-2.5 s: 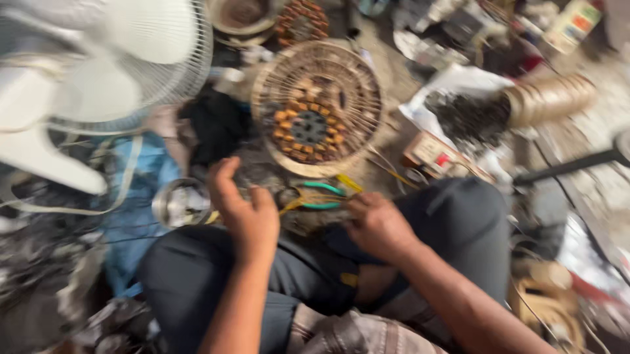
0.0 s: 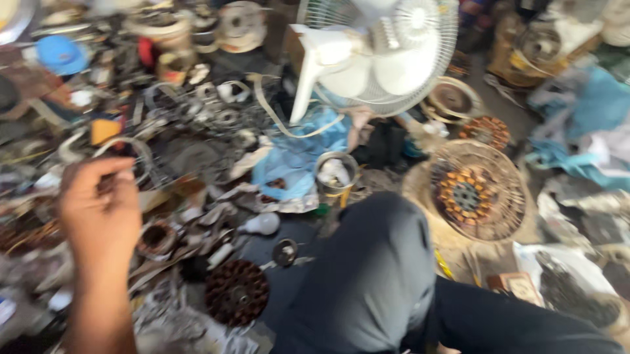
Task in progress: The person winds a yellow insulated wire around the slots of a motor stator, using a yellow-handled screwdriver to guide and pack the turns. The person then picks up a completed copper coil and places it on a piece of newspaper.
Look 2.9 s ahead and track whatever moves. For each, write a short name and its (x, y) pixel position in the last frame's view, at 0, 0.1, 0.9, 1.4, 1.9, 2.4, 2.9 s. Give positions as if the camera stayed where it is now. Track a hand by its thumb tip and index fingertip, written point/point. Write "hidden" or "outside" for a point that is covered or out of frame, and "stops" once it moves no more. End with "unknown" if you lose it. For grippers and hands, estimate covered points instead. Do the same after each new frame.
copper-wound motor stator: (465, 196) (465, 196) (465, 196) (465, 196) (465, 196) (465, 196) (486, 197)
left hand: (127, 172)/(128, 162) (163, 129)/(162, 123) (425, 173)/(429, 154) unknown

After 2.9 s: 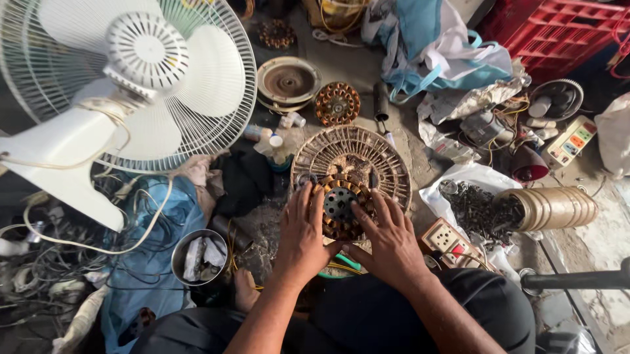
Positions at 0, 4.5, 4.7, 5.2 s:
copper-wound motor stator: (341, 207) (133, 331) (183, 282) (277, 262)
left hand: (344, 244)/(320, 189) outside outside outside/(264, 303)
right hand: (346, 249)/(355, 201) (361, 241)/(361, 224) (334, 277)/(330, 257) outside/(290, 353)

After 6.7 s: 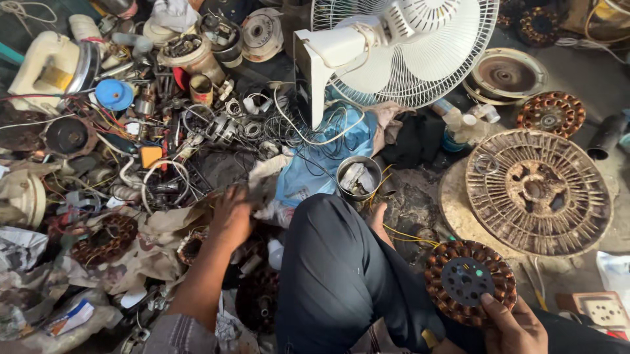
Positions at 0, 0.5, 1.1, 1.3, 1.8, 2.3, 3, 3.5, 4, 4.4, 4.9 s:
copper-wound motor stator: (470, 281) (576, 312) outside outside (594, 198) (532, 190) (532, 203) (534, 203) (534, 206) (534, 206) (533, 195)
crumpled newspaper sheet: (268, 189) (302, 88) (604, 260) (577, 225) (561, 194) (561, 194) (561, 194) (563, 203) (568, 202) (576, 195) (576, 195)
left hand: (245, 213)/(260, 201) (348, 123)/(343, 92) (530, 245)/(538, 245) (497, 212)/(510, 209) (477, 179)/(484, 154) (460, 169)/(466, 161) (471, 188)/(455, 177) (478, 194)/(477, 172) (491, 187)/(503, 170) (490, 191)/(503, 180) (524, 179)/(530, 170)
right hand: (488, 300)/(491, 280) (616, 345)/(605, 314) outside outside (592, 200)/(615, 196) (523, 209)/(542, 186) (505, 227)/(534, 202) (504, 225)/(533, 202) (532, 240)/(603, 217) (550, 232)/(609, 192) (582, 219)/(582, 187)

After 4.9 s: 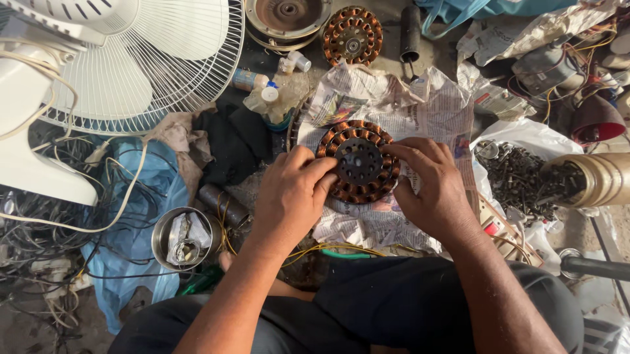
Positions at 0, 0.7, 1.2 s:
left hand: (332, 178)/(332, 163) (321, 179)/(323, 175) (312, 174)/(306, 175)
right hand: (404, 182)/(388, 149) (362, 201)/(362, 176) (378, 184)/(374, 168)

